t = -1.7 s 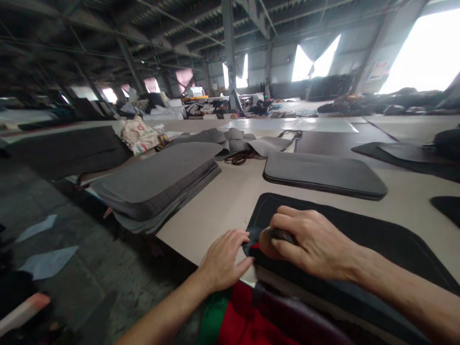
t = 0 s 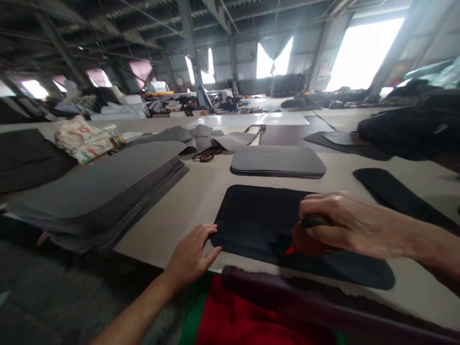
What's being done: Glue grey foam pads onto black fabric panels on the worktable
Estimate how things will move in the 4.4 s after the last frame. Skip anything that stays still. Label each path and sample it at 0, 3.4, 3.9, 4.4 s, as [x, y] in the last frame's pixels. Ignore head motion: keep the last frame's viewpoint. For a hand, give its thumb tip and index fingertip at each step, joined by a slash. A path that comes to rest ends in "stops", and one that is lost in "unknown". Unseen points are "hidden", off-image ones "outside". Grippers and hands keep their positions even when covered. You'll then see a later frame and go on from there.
glue bottle with red nozzle: [309, 237] hidden [376, 167] [376, 167]
grey foam pad: [97, 178] [103, 158] [179, 194] [153, 191]
left hand: [219, 248]/[218, 233] [108, 173]/[115, 173] [115, 164]/[123, 158] [31, 184]/[44, 169]

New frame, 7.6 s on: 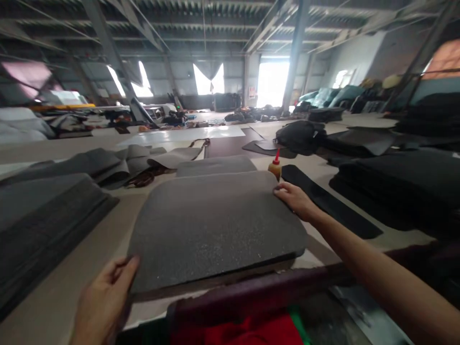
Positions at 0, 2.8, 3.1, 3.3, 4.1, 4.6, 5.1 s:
grey foam pad: [214, 228] hidden [207, 238] [213, 244] [213, 244] [213, 244] [210, 209]
black fabric panel: [234, 268] hidden hidden hidden hidden hidden [219, 220]
left hand: [140, 257]/[137, 261] [143, 263]/[142, 255] [177, 242]/[178, 240] [221, 234]/[214, 216] [212, 247]/[206, 223] [180, 293]/[193, 274] [143, 226]/[161, 222]

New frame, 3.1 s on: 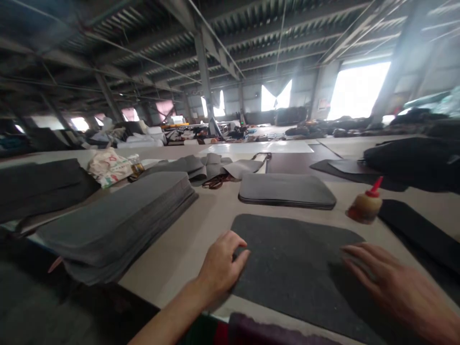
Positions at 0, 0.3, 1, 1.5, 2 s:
grey foam pad: [298, 268] [307, 280] [307, 280] [307, 280] [305, 238]
left hand: [246, 251]/[245, 249] [286, 262]/[277, 237] [276, 272]/[269, 242] [234, 303]/[250, 291] [227, 227]/[238, 228]
right hand: [338, 266]/[330, 255] [301, 257]/[297, 238] [362, 297]/[365, 265] outside/[352, 331] [374, 216]/[360, 220]

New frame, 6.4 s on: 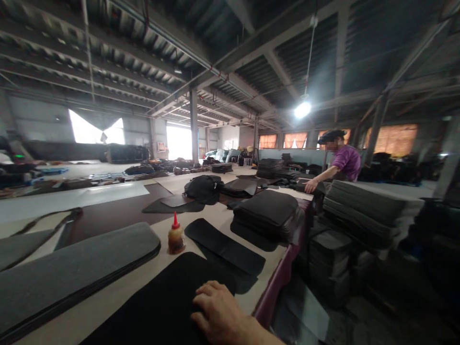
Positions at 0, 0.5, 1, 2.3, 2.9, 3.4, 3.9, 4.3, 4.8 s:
glue bottle with red nozzle: [176, 238] [176, 238] [176, 238] [176, 238] [175, 238] [147, 304] outside outside outside
black fabric panel: [162, 309] [151, 308] outside outside stops
right hand: [191, 321]/[195, 312] outside/[170, 323] outside/[177, 323] [185, 299]/[185, 275] [167, 250]/[174, 243] [140, 332]/[145, 302] outside outside outside

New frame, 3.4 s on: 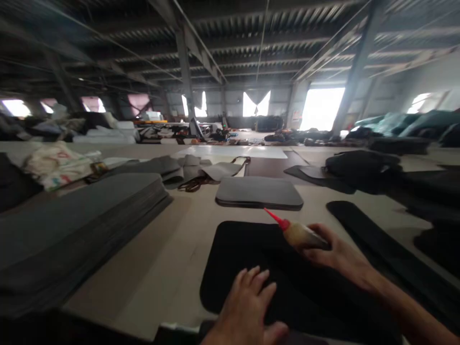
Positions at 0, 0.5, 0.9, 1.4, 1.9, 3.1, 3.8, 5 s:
glue bottle with red nozzle: [302, 237] [272, 264] [252, 277] [247, 277] [239, 257] [274, 214] [262, 229] [237, 213]
left hand: [284, 339]/[275, 290] outside/[293, 299] outside/[294, 291] outside/[294, 287] outside/[293, 301] outside/[292, 300] outside/[292, 300] [297, 339]/[290, 299]
right hand: [306, 252]/[303, 234] [276, 264]/[277, 248] [249, 276]/[250, 261] [243, 274]/[242, 260] [236, 255]/[235, 247] [272, 208]/[276, 206] [260, 223]/[262, 218] [235, 209]/[238, 204]

